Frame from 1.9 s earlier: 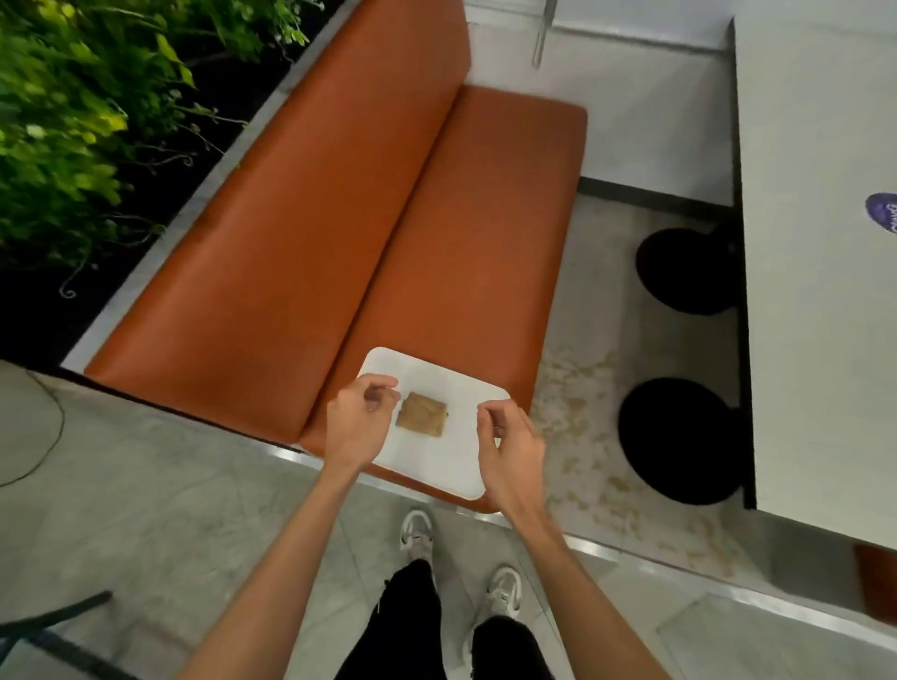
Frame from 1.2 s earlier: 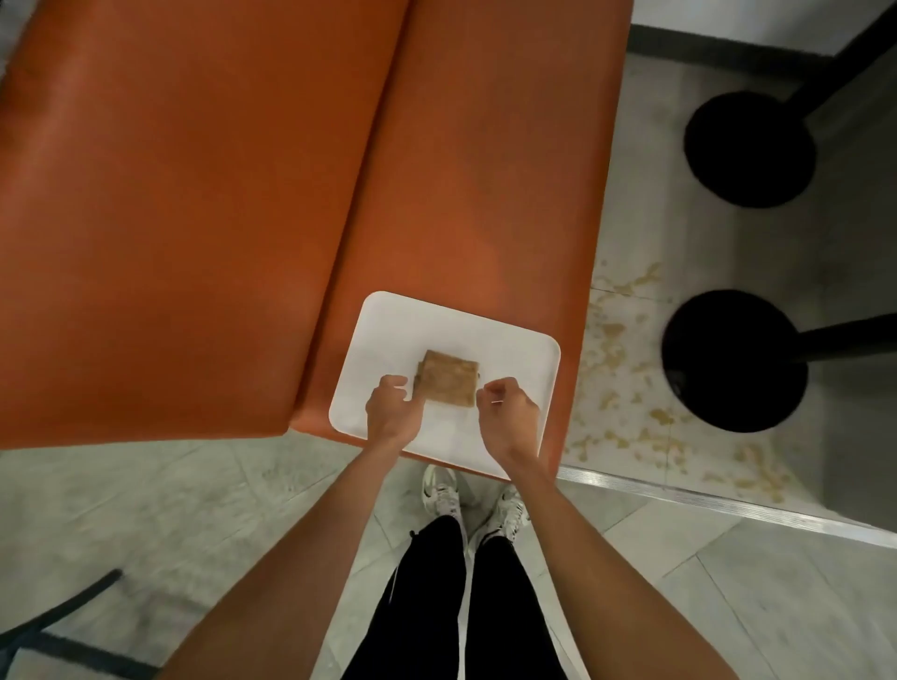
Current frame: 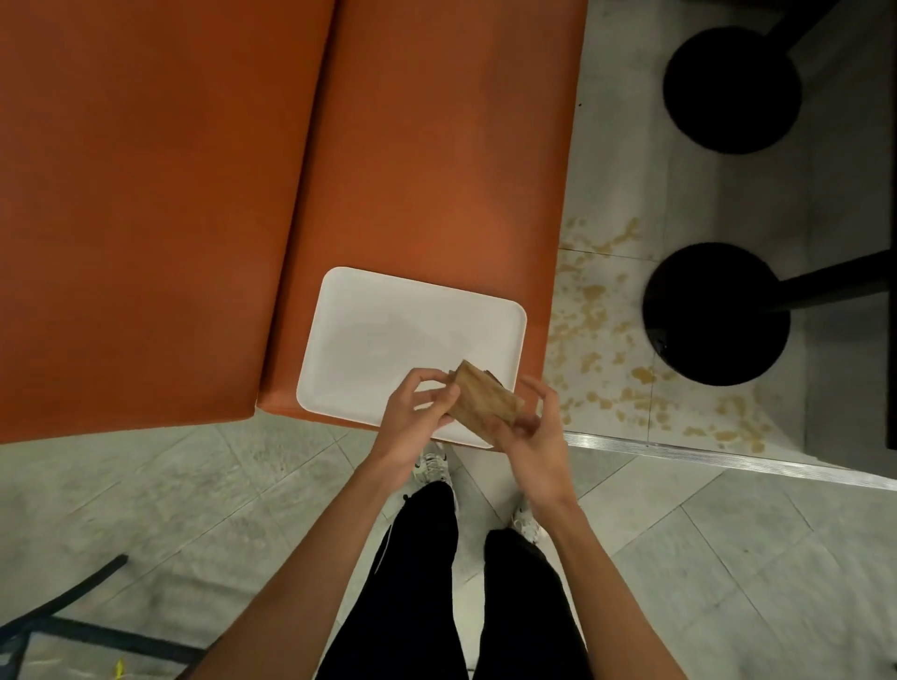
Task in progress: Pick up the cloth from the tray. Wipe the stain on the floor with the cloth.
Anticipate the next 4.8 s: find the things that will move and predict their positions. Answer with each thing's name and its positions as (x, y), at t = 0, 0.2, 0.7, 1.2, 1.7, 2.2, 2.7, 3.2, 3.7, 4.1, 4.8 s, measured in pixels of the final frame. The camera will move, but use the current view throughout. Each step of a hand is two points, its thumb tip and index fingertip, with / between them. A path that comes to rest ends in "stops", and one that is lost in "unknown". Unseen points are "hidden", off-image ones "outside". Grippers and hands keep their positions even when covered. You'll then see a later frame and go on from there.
folded brown cloth: (484, 400) (542, 444) (701, 552) (671, 539) (588, 449) (580, 405) (594, 386) (608, 382) (629, 362) (624, 345) (619, 364)
left hand: (458, 386)/(453, 382) (507, 427)/(497, 402) (671, 514)/(645, 505) (669, 494)/(667, 520) (568, 428)/(575, 442) (571, 390)/(571, 392) (588, 378)/(584, 377) (602, 372)/(601, 375) (582, 355)/(576, 334) stops
right hand: (489, 418)/(518, 381) (549, 460)/(557, 440) (731, 556)/(709, 552) (676, 545)/(695, 530) (589, 454)/(593, 461) (590, 397)/(592, 390) (598, 386)/(609, 380) (606, 390)/(611, 378) (629, 369)/(637, 358) (638, 354)/(636, 338) (625, 375)/(631, 360)

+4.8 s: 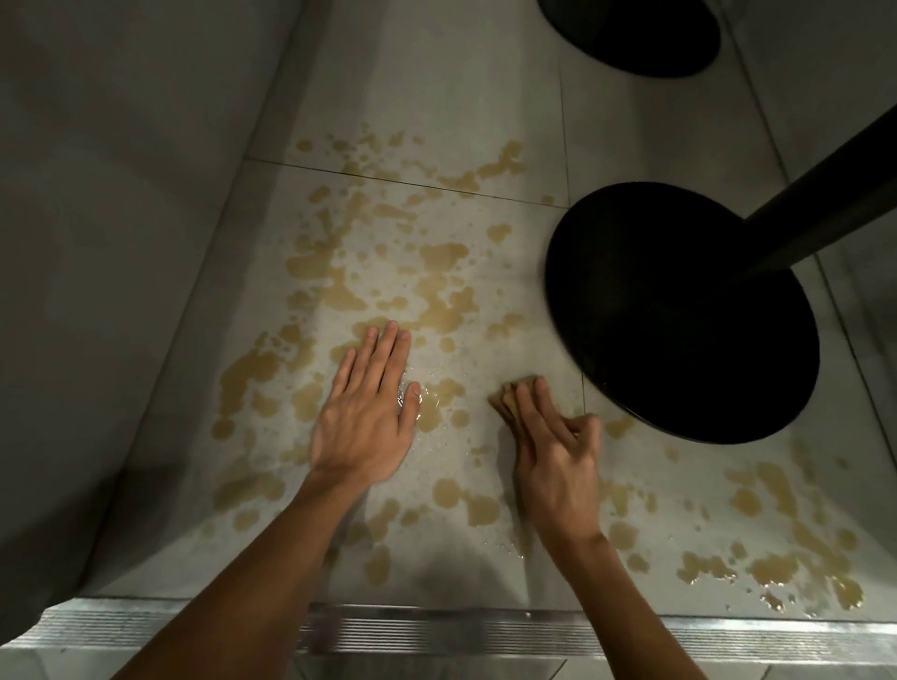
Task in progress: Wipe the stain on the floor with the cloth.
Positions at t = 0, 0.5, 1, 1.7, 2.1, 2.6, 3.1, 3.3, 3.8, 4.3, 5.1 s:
folded brown cloth: (506, 402) (510, 381) (498, 388) (500, 307) (495, 338) (485, 352) (476, 370) (484, 304) (472, 318) (467, 333) (458, 320)
right hand: (522, 430)/(529, 389) (511, 405)/(532, 358) (510, 400)/(521, 354) (512, 321)/(531, 283) (511, 355)/(520, 309) (495, 363)/(503, 321) (486, 387)/(494, 340) (496, 319)/(504, 279) (481, 337)/(497, 295) (473, 353)/(489, 310) (465, 345)/(485, 304)

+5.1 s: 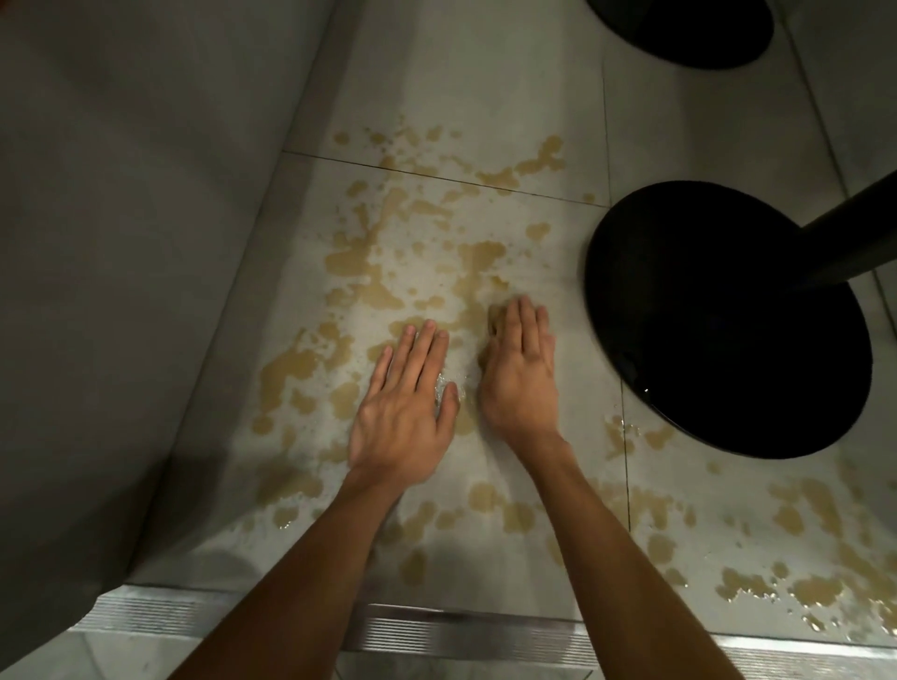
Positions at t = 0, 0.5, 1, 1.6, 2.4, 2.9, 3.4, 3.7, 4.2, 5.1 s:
folded brown cloth: (496, 321) (497, 275) (489, 303) (474, 303) (459, 322) (449, 322) (442, 325) (438, 300) (450, 311) (431, 415)
left hand: (449, 381)/(435, 329) (449, 381)/(436, 329) (377, 342)/(363, 295) stops
right hand: (503, 347)/(524, 305) (500, 295)/(526, 251) (499, 331)/(517, 282) (486, 329)/(499, 280) (472, 354)/(488, 303) (463, 354)/(478, 302) (438, 341)/(464, 301) (443, 314)/(461, 278) (462, 334)/(471, 289) (448, 432)/(442, 381)

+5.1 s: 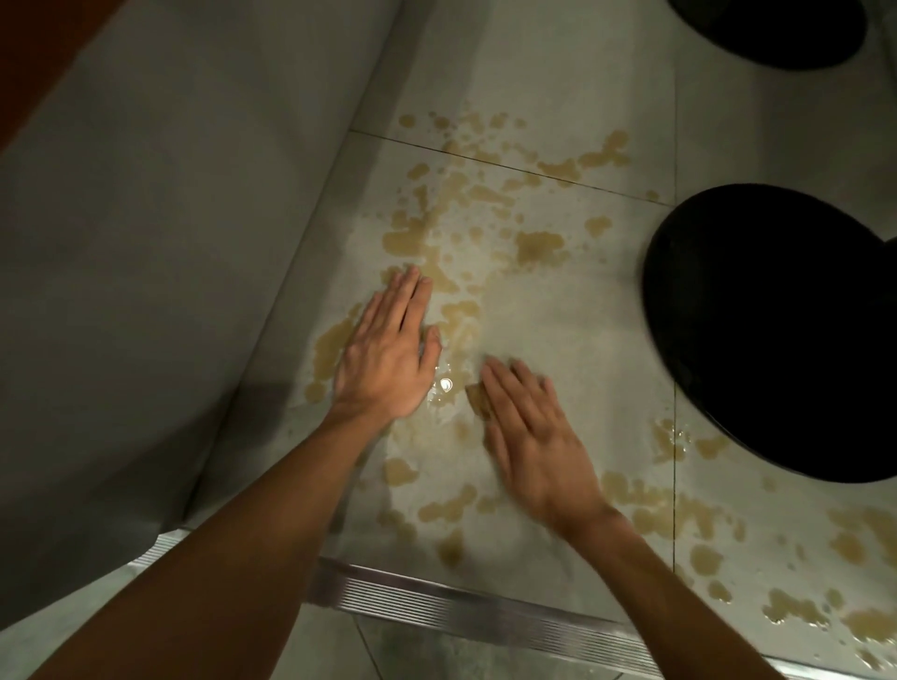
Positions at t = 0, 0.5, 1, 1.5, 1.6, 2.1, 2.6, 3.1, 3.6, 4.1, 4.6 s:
folded brown cloth: (479, 400) (477, 380) (469, 343) (457, 324) (473, 282) (457, 272) (439, 281) (426, 305) (437, 319) (423, 323) (420, 278)
left hand: (431, 325)/(419, 274) (433, 327)/(421, 277) (366, 329)/(352, 280) (367, 326)/(352, 276) (368, 326)/(352, 276) (366, 327)/(351, 277) (365, 326)/(350, 277) (365, 327)/(351, 276) (363, 328)/(349, 277) (364, 329)/(349, 278) (359, 323)/(348, 282)
right hand: (495, 418)/(493, 367) (492, 404)/(499, 350) (485, 360)/(489, 314) (476, 339)/(473, 294) (489, 296)/(494, 252) (472, 285)/(477, 239) (453, 289)/(455, 242) (443, 317)/(444, 269) (452, 338)/(458, 283) (439, 335)/(440, 284) (439, 289)/(438, 244)

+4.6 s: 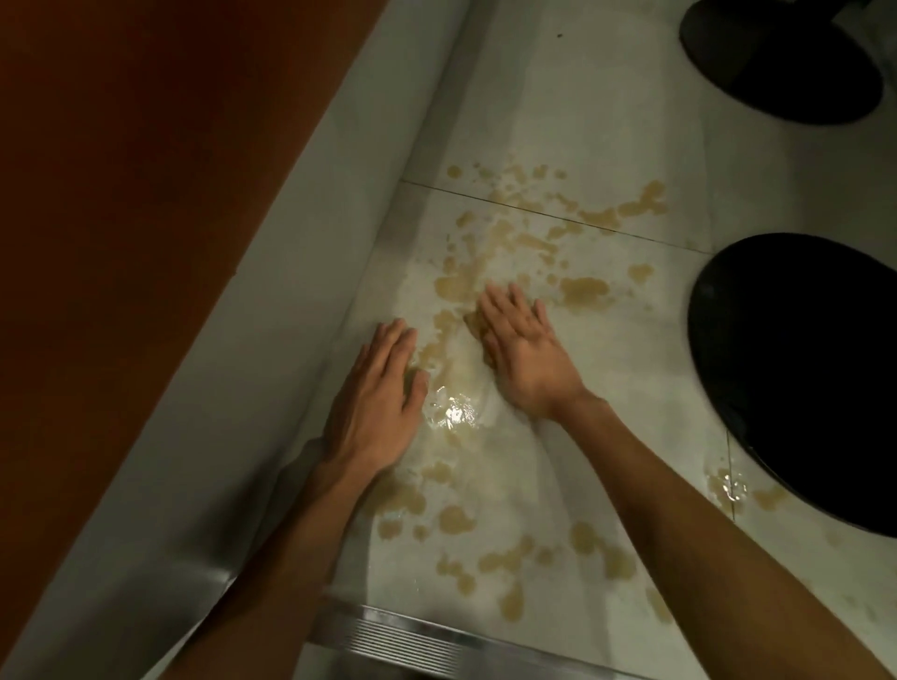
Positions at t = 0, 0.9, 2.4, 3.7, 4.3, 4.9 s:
folded brown cloth: (474, 324) (431, 353) (398, 365) (387, 307) (391, 347) (380, 346)
left hand: (416, 367)/(404, 327) (399, 373)/(389, 328) (382, 392)/(362, 348) (373, 392)/(354, 350) (435, 366)/(416, 339) (432, 361)/(416, 315)
right hand: (493, 335)/(492, 291) (448, 359)/(438, 316) (413, 371)/(405, 328) (400, 312)/(396, 274) (480, 342)/(485, 303) (487, 362)/(511, 317)

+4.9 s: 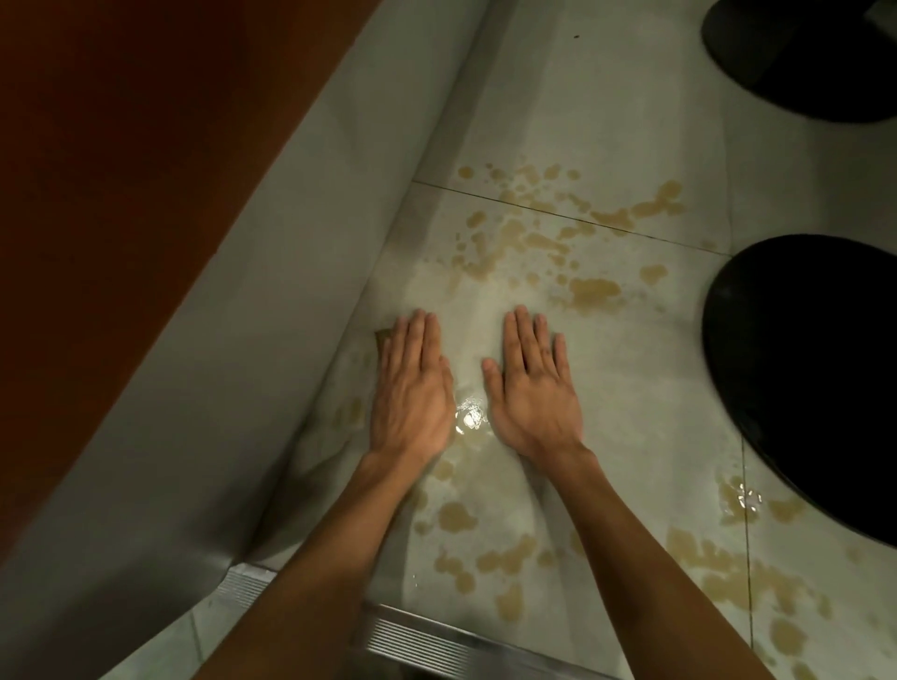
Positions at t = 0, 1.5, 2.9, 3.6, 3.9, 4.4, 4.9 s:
folded brown cloth: (385, 342) (334, 374) (316, 405) (323, 431) (337, 407) (352, 419) (360, 444)
left hand: (436, 358)/(423, 313) (387, 399)/(380, 355) (377, 423)/(365, 373) (383, 457)/(370, 403) (395, 427)/(388, 376) (408, 443)/(403, 392) (416, 475)/(410, 420)
right hand: (492, 361)/(518, 317) (493, 385)/(529, 341) stops

